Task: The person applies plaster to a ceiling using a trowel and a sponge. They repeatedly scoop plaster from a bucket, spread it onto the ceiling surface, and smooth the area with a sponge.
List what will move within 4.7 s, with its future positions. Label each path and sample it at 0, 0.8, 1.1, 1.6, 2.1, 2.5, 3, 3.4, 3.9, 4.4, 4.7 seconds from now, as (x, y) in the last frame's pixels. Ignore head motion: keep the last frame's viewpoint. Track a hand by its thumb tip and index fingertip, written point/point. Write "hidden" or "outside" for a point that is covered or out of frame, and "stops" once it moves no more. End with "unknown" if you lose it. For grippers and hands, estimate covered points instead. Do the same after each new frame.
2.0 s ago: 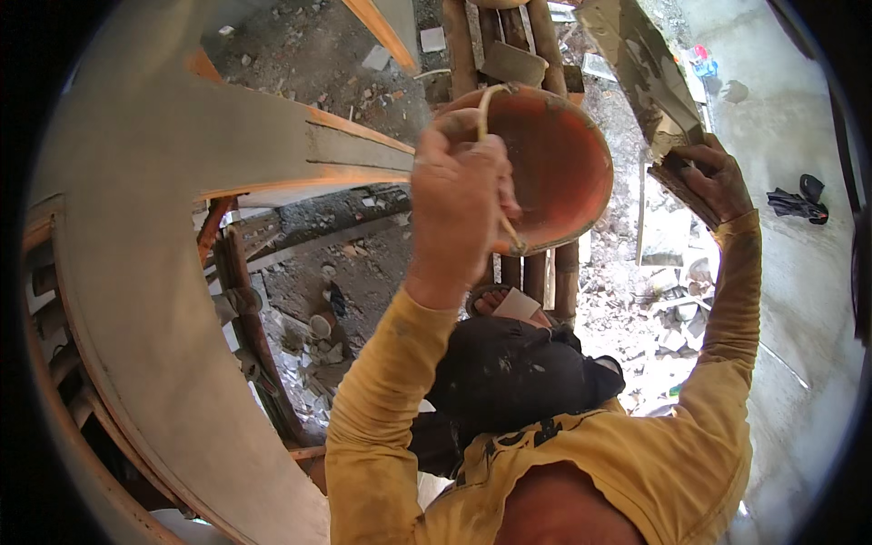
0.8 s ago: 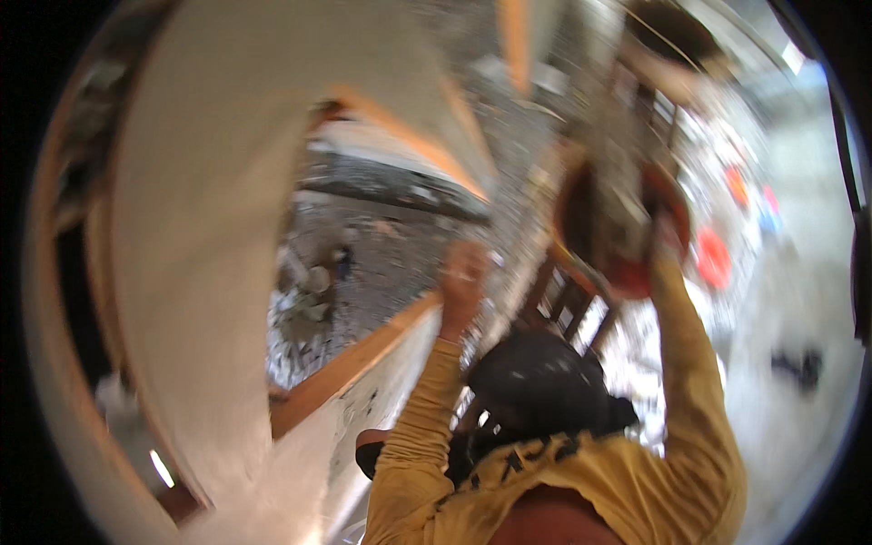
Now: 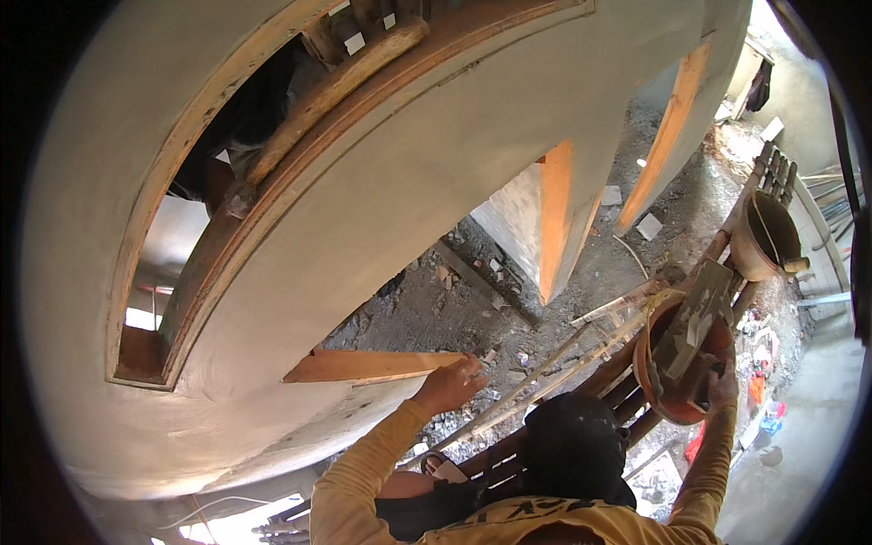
yellow sponge float: (700, 384) (470, 107) (423, 166) (422, 136) (379, 135) (513, 59) (554, 67) (349, 290) (460, 205) (580, 279) (600, 230)
left hand: (488, 380)/(479, 364) (426, 395)/(417, 380) (420, 398)/(411, 385) (422, 393)/(411, 380) (423, 392)/(412, 380) (420, 399)/(411, 386) (419, 396)/(408, 383) (438, 392)/(430, 378) (424, 403)/(415, 391) (447, 383)/(440, 369) (468, 362)/(462, 341)
right hand: (715, 372)/(724, 361) (471, 93)/(497, 78) (436, 179)/(458, 147) (429, 149)/(449, 133) (380, 170)/(399, 142) (504, 55)/(535, 46) (529, 69)/(548, 64) (381, 278)/(384, 258) (468, 228)/(468, 211) (591, 266)/(580, 261) (611, 214)/(598, 204)

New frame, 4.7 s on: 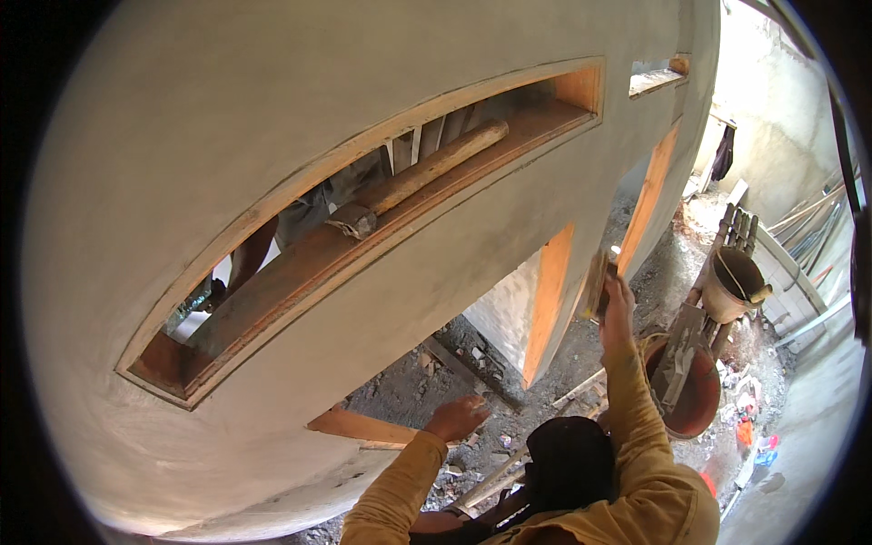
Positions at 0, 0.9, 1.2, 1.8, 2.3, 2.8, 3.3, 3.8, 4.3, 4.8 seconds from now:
yellow sponge float: (599, 287) (645, 140) (714, 358) (642, 317) (234, 150) (118, 302) (156, 222) (232, 127) (409, 36) (686, 190)
left hand: (487, 415)/(476, 401) (465, 410)/(457, 399) (470, 409)/(463, 399) (490, 409)/(479, 402) (525, 390)/(514, 377) (521, 393)/(514, 378) (519, 389)/(513, 373) (522, 401)/(515, 385) (512, 397)/(504, 382) (297, 315)/(276, 284)
right hand: (608, 274)/(597, 269) (644, 130)/(651, 131) (719, 340)/(724, 342) (698, 383)/(708, 380) (275, 161)/(243, 119) (122, 273)/(99, 263) (77, 302)/(62, 297) (249, 131)/(241, 87) (405, 60)/(423, 18) (693, 175)/(692, 165)

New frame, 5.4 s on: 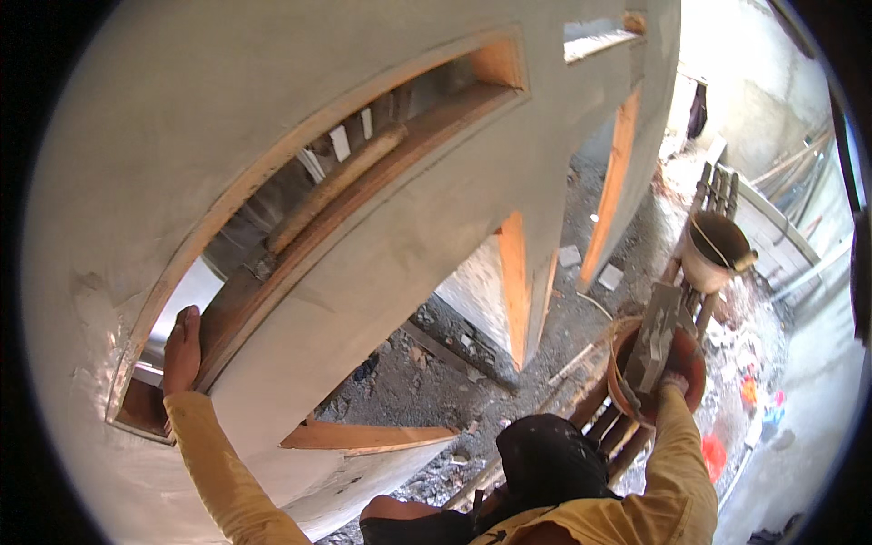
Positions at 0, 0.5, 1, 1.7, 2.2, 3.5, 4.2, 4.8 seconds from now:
rectangular plastering trowel: (654, 337) (654, 337) (654, 337) (654, 337) (654, 337) (654, 341) (686, 370) (688, 349)
yellow sponge float: (639, 137) (650, 117) outside (331, 54) (183, 192) hidden hidden hidden
left hand: (193, 311)/(193, 307) (195, 326)/(187, 324) (195, 333)/(187, 332) (200, 326)/(193, 322) (204, 327)/(193, 321) (178, 310)/(173, 305) (166, 335)/(161, 320) (482, 405)/(470, 381)
right hand: (673, 373)/(673, 374) (656, 141)/(665, 123) outside (376, 4)/outside (226, 163)/(214, 141) (648, 364)/(659, 355) (666, 383)/(676, 372) (664, 376)/(672, 360)

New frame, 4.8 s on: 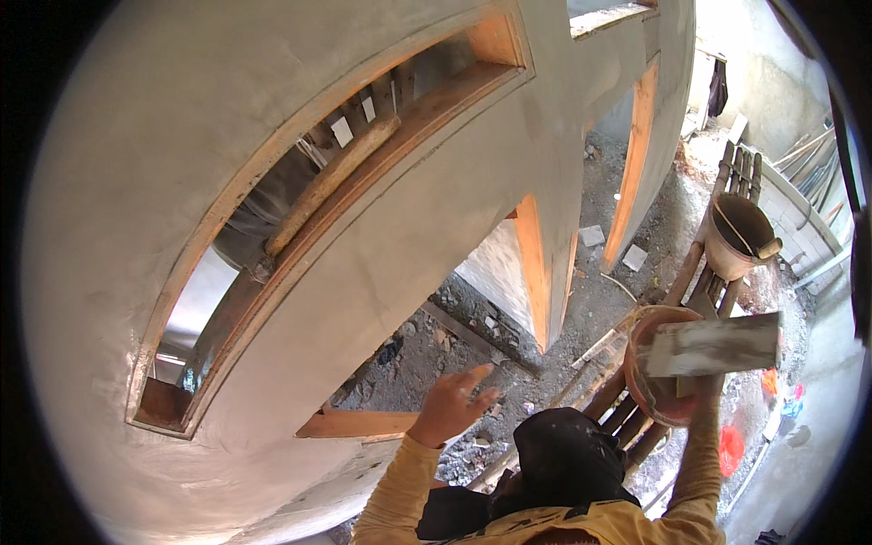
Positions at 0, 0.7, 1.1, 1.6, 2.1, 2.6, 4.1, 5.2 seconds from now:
rectangular plastering trowel: (714, 345) (602, 286) (577, 238) (590, 175) (547, 146) (506, 77) (490, 77) (464, 103)
left hand: (497, 394)/(487, 369) (558, 321)/(530, 288) (561, 315)/(536, 289) (552, 280)/(542, 266) (448, 198)/(412, 147) (426, 98)/(395, 78) (422, 156)/(396, 83) unknown
right hand: (688, 371)/(697, 354) (618, 250)/(607, 229) (596, 199)/(579, 177) (625, 147)/(616, 129) (577, 115)/(566, 104) (525, 82)/(528, 78) (513, 81)/(510, 75) (509, 104)/(491, 100)

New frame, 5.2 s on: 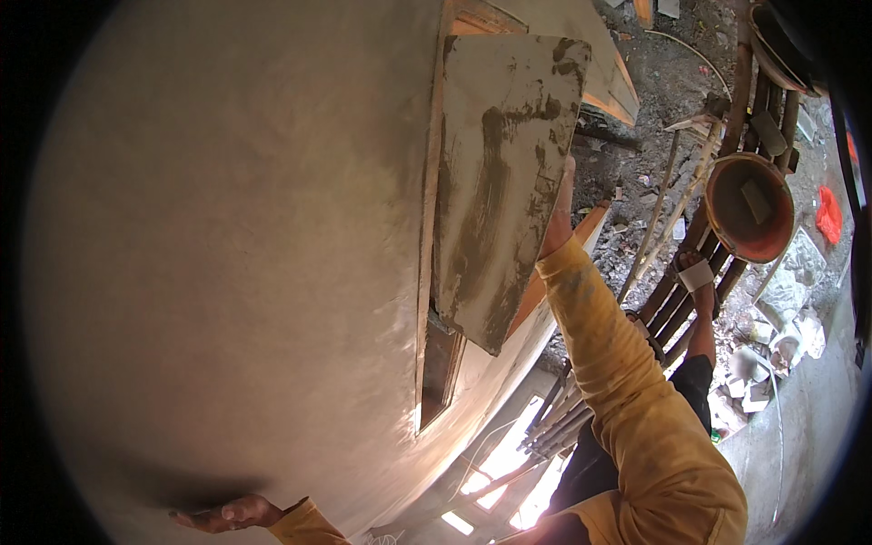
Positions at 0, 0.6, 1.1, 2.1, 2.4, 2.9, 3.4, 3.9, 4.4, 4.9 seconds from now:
rectangular plastering trowel: (504, 180) (488, 237) (503, 211) (498, 262) (492, 263) (470, 337) (482, 309) (484, 307) (467, 373) (477, 320)
left hand: (219, 516)/(172, 510) (224, 520)/(175, 511) (222, 518)/(173, 509) (217, 524)/(170, 510) (215, 523)/(170, 512) (231, 534)/(194, 528) (248, 534)/(212, 527) (251, 532)/(214, 531) (247, 536)/(213, 536) (240, 533)/(209, 532)
right hand: (539, 137)/(509, 116) (507, 207)/(491, 185) (521, 193)/(512, 158) (514, 250)/(497, 226) (511, 244)/(487, 226) (489, 318)/(473, 296) (505, 283)/(493, 255) (503, 284)/(484, 269) (479, 345)/(470, 328) (484, 304)/(479, 284)

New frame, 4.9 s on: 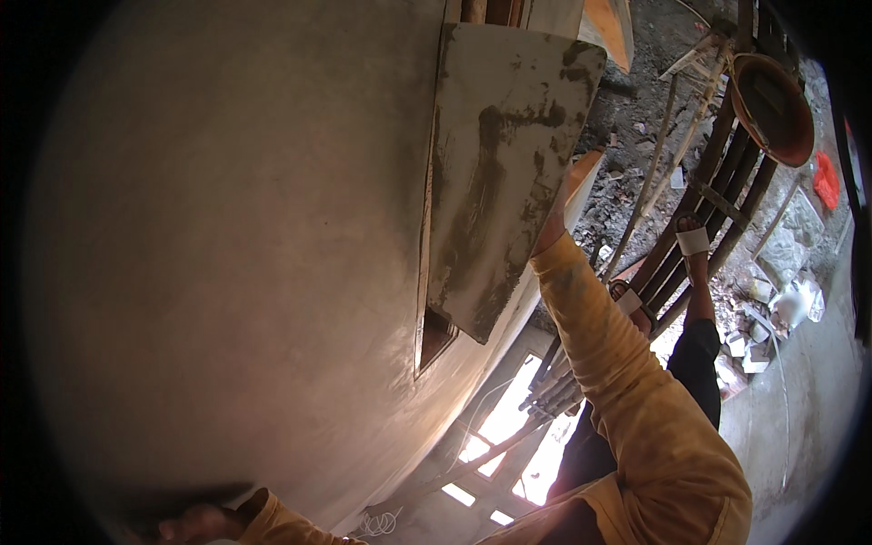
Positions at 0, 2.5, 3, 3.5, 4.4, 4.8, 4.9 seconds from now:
rectangular plastering trowel: (507, 172) (469, 310) (488, 257) (489, 309) (501, 205) (487, 273) (474, 308)
right hand: (520, 140)/(507, 123) (491, 277)/(469, 261) (500, 239)/(488, 209) (497, 283)/(480, 259) (518, 170)/(500, 153) (503, 247)/(480, 228) (498, 271)/(470, 259)

